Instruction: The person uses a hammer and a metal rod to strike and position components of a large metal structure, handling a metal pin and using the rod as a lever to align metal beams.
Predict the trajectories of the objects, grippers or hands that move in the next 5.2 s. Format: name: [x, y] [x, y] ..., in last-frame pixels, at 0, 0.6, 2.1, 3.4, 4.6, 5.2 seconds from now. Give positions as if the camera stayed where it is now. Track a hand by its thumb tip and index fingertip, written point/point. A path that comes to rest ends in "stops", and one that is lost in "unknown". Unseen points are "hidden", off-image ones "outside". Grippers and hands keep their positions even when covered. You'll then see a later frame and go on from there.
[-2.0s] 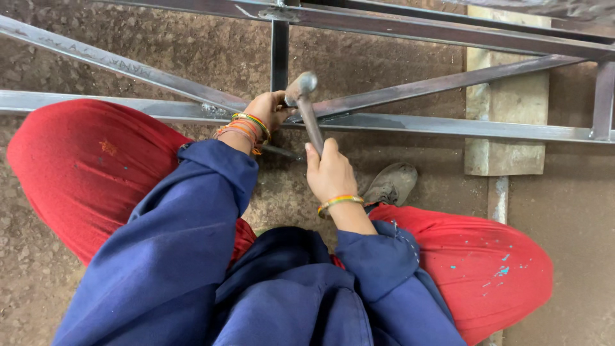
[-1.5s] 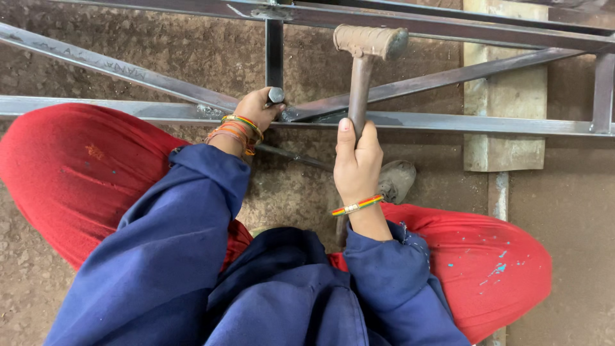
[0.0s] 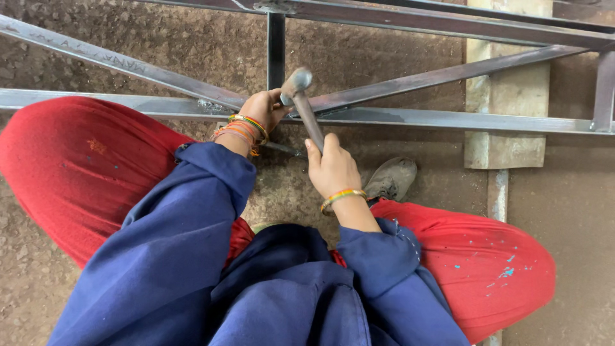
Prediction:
hammer with metal pipe handle: [309, 121] [338, 114] [356, 120] [366, 117] [394, 139] [351, 151]
round-headed metal pin (chisel): [285, 102] [280, 97] [278, 89] [305, 107] stops
left hand: [292, 109]/[294, 99] [287, 105]/[286, 96] [286, 96]/[281, 86] [318, 111]/[311, 103] [326, 110]/[326, 101] [325, 111]/[324, 101]
right hand: [314, 134]/[331, 143] [327, 133]/[340, 147] [347, 124]/[347, 143] [357, 124]/[351, 138] [393, 129]/[381, 144] [352, 137]/[348, 155]

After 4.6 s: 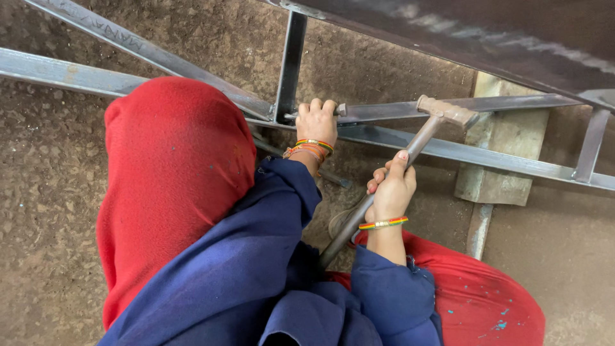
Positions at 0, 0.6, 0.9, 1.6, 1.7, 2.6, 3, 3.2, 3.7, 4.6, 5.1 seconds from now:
hammer with metal pipe handle: [404, 163] [354, 166] [378, 166] [348, 163] [375, 152] [381, 163] [382, 159] [403, 162] [378, 163] [387, 160] [384, 149]
round-headed metal pin (chisel): [317, 113] [313, 114] [307, 109] [302, 105] [304, 107] [308, 113] [314, 115] [309, 113] [308, 110] [307, 106] [304, 103]
left hand: [331, 118]/[332, 109] [329, 119]/[330, 109] [324, 113]/[326, 102] [312, 108]/[314, 99] [316, 110]/[317, 102] [323, 120]/[325, 109] [326, 124]/[336, 114] [317, 119]/[324, 110] [317, 116]/[321, 106] [320, 111]/[324, 103] [310, 112]/[313, 99]
right hand: [405, 153]/[389, 166] [358, 152]/[351, 169] [385, 147]/[371, 161] [344, 154]/[340, 172] [371, 148]/[362, 161] [372, 163]/[364, 167] [379, 155]/[368, 166] [400, 158]/[388, 167] [366, 165]/[358, 173] [388, 154]/[373, 166] [379, 149]/[370, 161]

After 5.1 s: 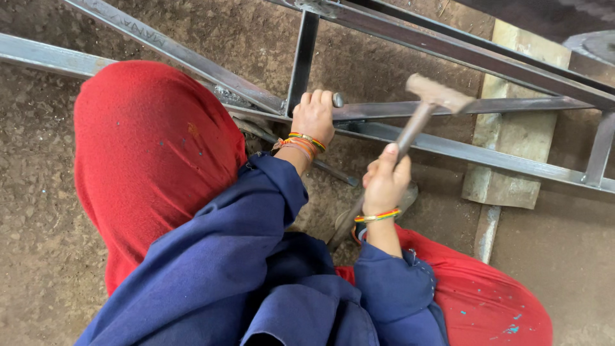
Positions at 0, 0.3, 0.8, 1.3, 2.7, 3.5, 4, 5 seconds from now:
hammer with metal pipe handle: [398, 149] [420, 156] [415, 155] [409, 161] [391, 137] [350, 133] [400, 130] [381, 120]
round-headed metal pin (chisel): [321, 104] [322, 111] [321, 110] [322, 71] [316, 86] [312, 94] [301, 86] [304, 77]
left hand: [326, 113]/[330, 101] [331, 117]/[335, 108] [333, 118]/[337, 107] [327, 75]/[327, 68] [318, 96]/[321, 91] [317, 104]/[316, 95] [310, 95]/[303, 85] [310, 88]/[303, 79]
right hand: [393, 149]/[383, 160] [421, 150]/[403, 162] [419, 149]/[401, 161] [415, 151]/[397, 161] [387, 129]/[377, 148] [344, 144]/[349, 158] [392, 135]/[381, 150] [372, 126]/[370, 143]

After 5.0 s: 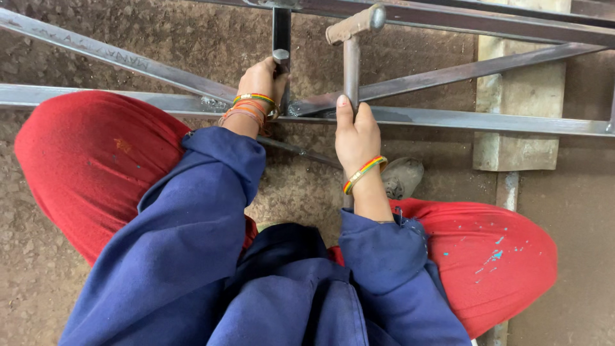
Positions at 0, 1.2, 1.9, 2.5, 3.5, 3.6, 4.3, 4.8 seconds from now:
hammer with metal pipe handle: [351, 91] [338, 72] [305, 56] [309, 96] [341, 79] [311, 94] [333, 71] [356, 74]
round-headed metal pin (chisel): [279, 67] [271, 69] [273, 74] [275, 86] [277, 77] [278, 76] [275, 83] [282, 81]
left hand: [286, 78]/[279, 70] [280, 77]/[271, 76] [280, 84]/[273, 80] [283, 88]/[276, 84] [285, 84]/[278, 81] [284, 86]/[278, 80] [283, 85]/[275, 81] [289, 87]/[283, 81]
right hand: [342, 99]/[347, 118] [328, 88]/[342, 112] [298, 80]/[322, 93] [302, 110]/[320, 124] [328, 98]/[342, 109] [307, 111]/[327, 121] [326, 87]/[339, 105] [341, 87]/[348, 99]

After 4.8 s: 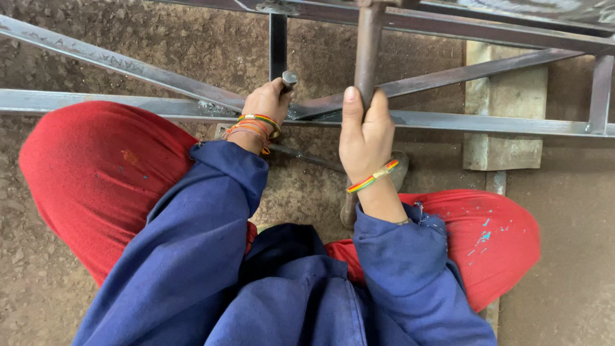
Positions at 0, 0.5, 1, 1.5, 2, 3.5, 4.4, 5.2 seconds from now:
hammer with metal pipe handle: [364, 82] [348, 87] [327, 99] [337, 96] [354, 90] [310, 97] [332, 85] [347, 86]
left hand: [292, 92]/[286, 87] [283, 87]/[279, 81] [284, 93]/[283, 86] [286, 94]/[283, 83] [289, 101]/[286, 90] [286, 92]/[281, 86] [286, 96]/[282, 85] [282, 85]/[277, 74]
right hand: [351, 94]/[355, 105] [340, 101]/[347, 120] [320, 113]/[335, 126] [331, 113]/[341, 129] [343, 106]/[348, 116] [309, 112]/[328, 124] [326, 104]/[339, 119] [341, 101]/[349, 120]

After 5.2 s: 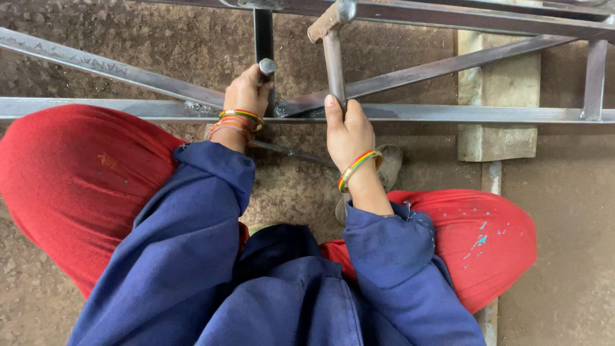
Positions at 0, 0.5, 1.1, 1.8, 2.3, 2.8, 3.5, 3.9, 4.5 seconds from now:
hammer with metal pipe handle: [335, 83] [346, 86] [362, 165] [334, 178] [318, 193] stops
round-headed metal pin (chisel): [264, 77] [243, 59] [250, 95] [270, 141] [321, 163] [313, 135] [314, 91] [297, 81] [303, 61]
left hand: [270, 82]/[265, 71] [255, 60]/[248, 52] [253, 88]/[245, 85] [284, 139]/[279, 131] [307, 166]/[314, 150] [220, 50]/[180, 6] [62, 38]/outside [62, 34]/outside [83, 33]/outside
right hand: [330, 98]/[340, 117] [339, 97]/[346, 118] [368, 147]/[369, 154] [327, 175]/[328, 179] [330, 137]/[316, 147] [315, 146]/[318, 133] [322, 84]/[327, 87] [297, 75]/[303, 75] [304, 53]/[313, 63]

